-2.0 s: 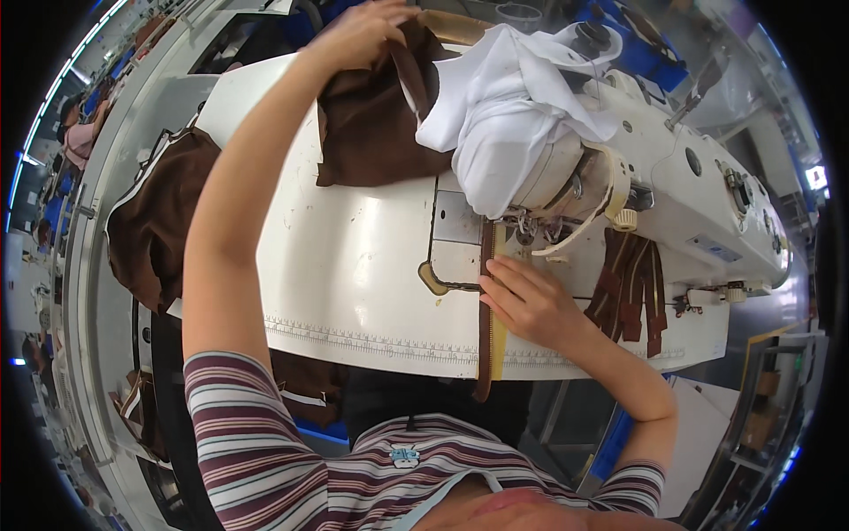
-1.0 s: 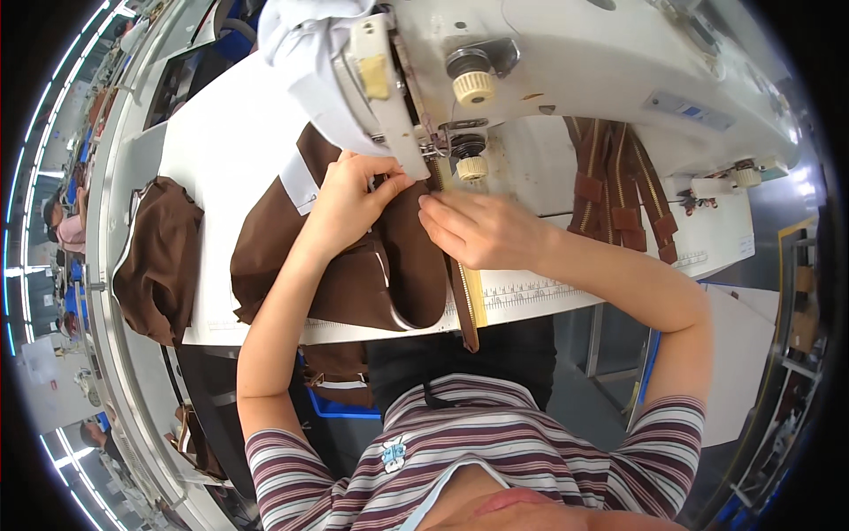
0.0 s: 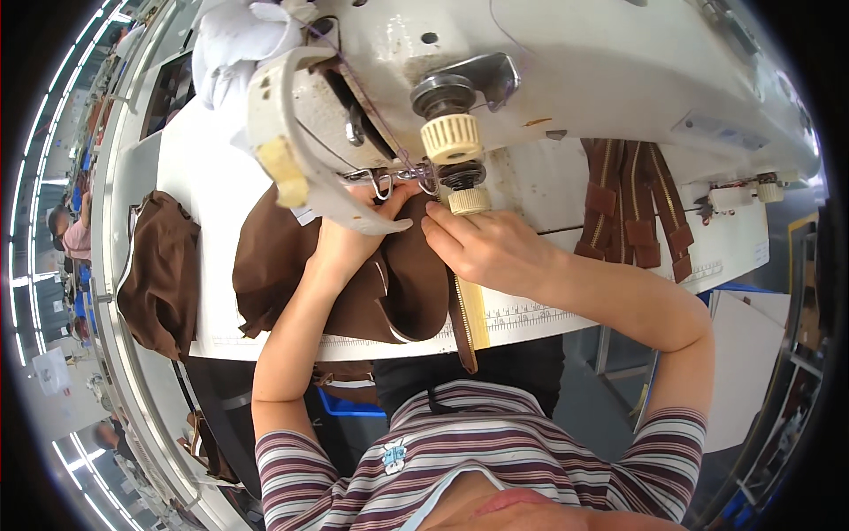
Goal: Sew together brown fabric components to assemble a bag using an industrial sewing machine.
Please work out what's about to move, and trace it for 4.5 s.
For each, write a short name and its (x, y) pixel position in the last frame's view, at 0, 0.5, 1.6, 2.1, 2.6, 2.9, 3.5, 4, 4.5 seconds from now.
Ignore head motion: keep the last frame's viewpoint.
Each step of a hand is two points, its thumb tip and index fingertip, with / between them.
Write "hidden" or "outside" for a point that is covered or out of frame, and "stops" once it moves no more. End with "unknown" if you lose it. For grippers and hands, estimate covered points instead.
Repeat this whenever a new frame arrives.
brown fabric bag panel with pale stripes: (345, 279) (346, 276) (311, 237) (299, 230) (322, 250) (317, 252) (305, 198) (333, 271) (329, 244)
brown zipper strip with gold teeth: (459, 303) (459, 302) (457, 272) (447, 273) (457, 272) (452, 275) (453, 263) (456, 258) (452, 241)
left hand: (410, 187)/(407, 173) (413, 190)/(414, 178) (405, 216)/(419, 189) (417, 273)/(410, 254) (429, 209)/(440, 183) (427, 219)/(435, 195) (320, 252)/(329, 240) (433, 379)/(443, 365) (429, 343)/(437, 332)
right hand: (456, 242)/(436, 224) (459, 242)/(439, 222) (530, 149)/(520, 128) (485, 333)/(458, 325) (483, 168)/(461, 157) (490, 189)/(462, 175) (477, 351)/(471, 339) (495, 366)/(478, 355) (486, 338)/(473, 324)

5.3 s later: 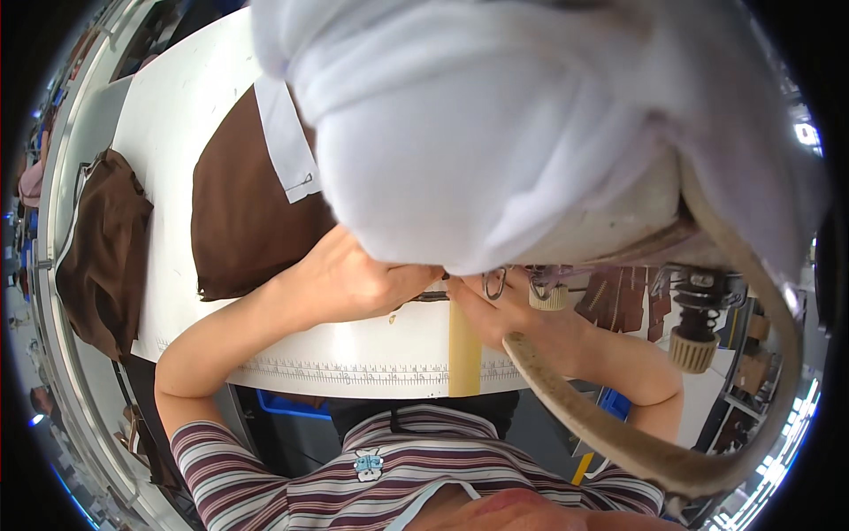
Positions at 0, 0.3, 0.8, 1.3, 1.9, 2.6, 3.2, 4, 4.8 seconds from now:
brown fabric bag panel with pale stripes: (265, 206) (271, 161) (281, 158) (279, 142) (256, 296) (289, 292) (313, 288) (315, 277) (323, 290)
brown zipper strip with gold teeth: hidden hidden hidden hidden (392, 254) (422, 306) (445, 315) (445, 318) (449, 310)
left hand: (419, 276)/(421, 266) (412, 237)/(428, 220) (412, 233)/(430, 225) (407, 215)/(420, 207) (335, 343)/(342, 337) (412, 283)/(414, 259) (439, 265)/(453, 225) (439, 264)/(457, 223) (430, 398)/(426, 392)
right hand: (466, 297)/(457, 281) (460, 266)/(460, 249) (493, 234)/(476, 223) (483, 235)/(470, 218) (367, 342)/(359, 328) (444, 382)/(436, 382) (451, 405)/(439, 404) (515, 308)/(504, 291) (449, 394)/(451, 390)

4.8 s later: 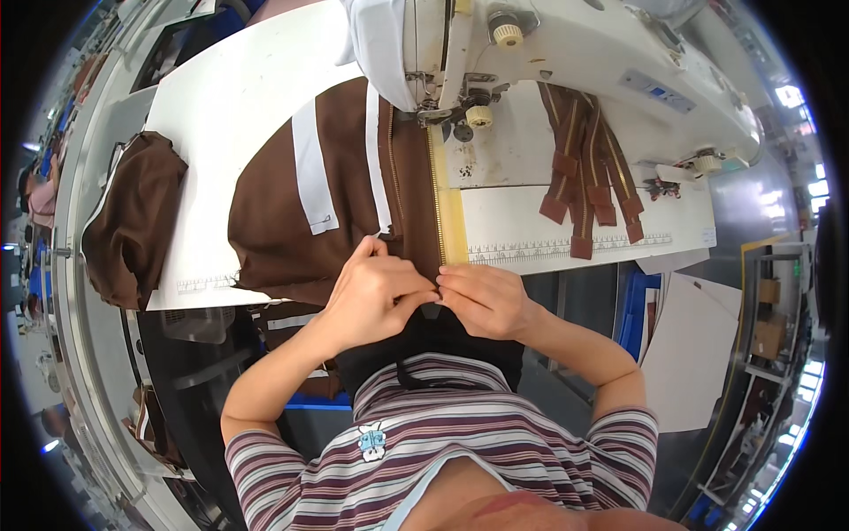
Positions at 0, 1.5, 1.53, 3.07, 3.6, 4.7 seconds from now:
brown fabric bag panel with pale stripes: (332, 199) (322, 169) (321, 168) (284, 118) (299, 215) (339, 221)
brown zipper strip with gold teeth: (435, 212) (441, 217) (440, 216) (446, 239) (442, 254) (437, 233)
left hand: (427, 300)/(423, 292) (372, 244)/(384, 231) (368, 252)/(386, 239) (261, 178)/(288, 139) (377, 152)/(395, 141) (402, 151)/(404, 138)
right hand: (445, 300)/(446, 290) (462, 305)/(456, 299) (462, 307)/(454, 300) (419, 193)/(413, 173) (412, 208)/(395, 193) (433, 183)/(426, 172)

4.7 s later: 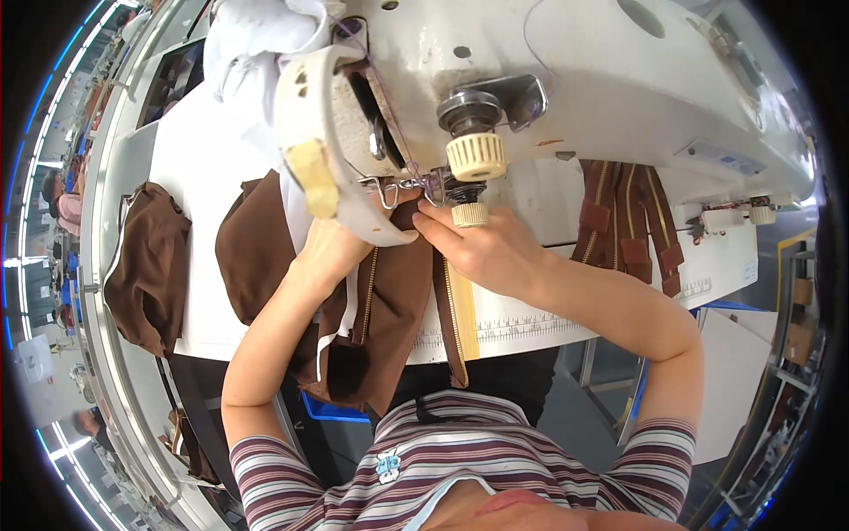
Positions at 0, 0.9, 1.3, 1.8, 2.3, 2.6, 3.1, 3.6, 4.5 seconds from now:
brown fabric bag panel with pale stripes: (338, 292) (342, 299) (340, 288) (326, 266) (314, 276) (268, 219) (327, 265) (320, 227) (278, 168)
brown zipper strip with gold teeth: (446, 299) (450, 298) (445, 299) (440, 270) (437, 278) (447, 274) (447, 270) (442, 251) hidden
left hand: (403, 204)/(404, 189) (391, 211)/(408, 189) (388, 216)/(408, 193) (395, 375)/(406, 347) (375, 371)/(387, 356) (220, 195)/(225, 185) (411, 389)/(422, 371) (413, 345)/(426, 330) (407, 227)/(409, 218)
right hand: (442, 239)/(431, 229) (448, 235)/(440, 221) (443, 242)/(424, 213) (454, 364)/(449, 349) (460, 369)/(452, 360) (479, 368)/(470, 361) (480, 371)/(465, 362) (461, 343)/(458, 333) (460, 253)/(453, 235)

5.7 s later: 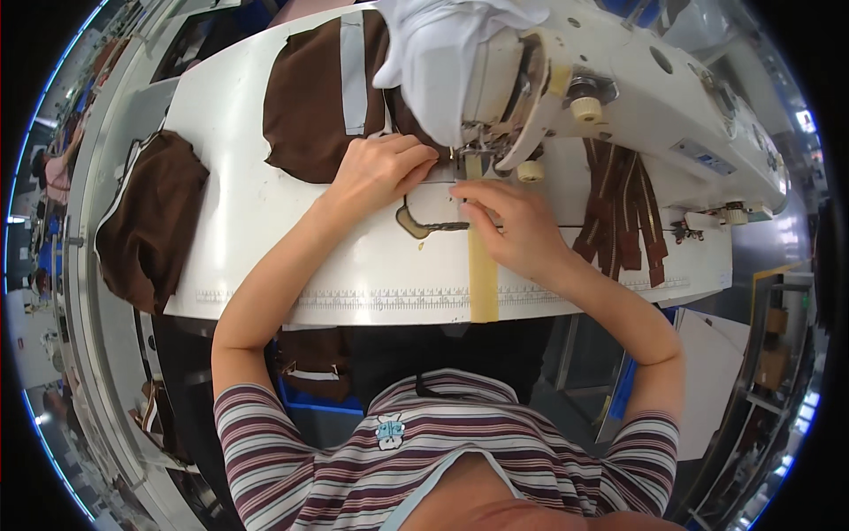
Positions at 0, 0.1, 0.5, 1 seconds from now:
brown fabric bag panel with pale stripes: (338, 100) (348, 134) (340, 244) (302, 359)
left hand: (428, 168)/(426, 162) (409, 202)/(405, 197) (301, 237)/(290, 202) (288, 382)/(272, 374)
right hand: (472, 210)/(457, 194) (447, 208)/(436, 192) (396, 346)/(387, 348) (381, 496)/(398, 503)

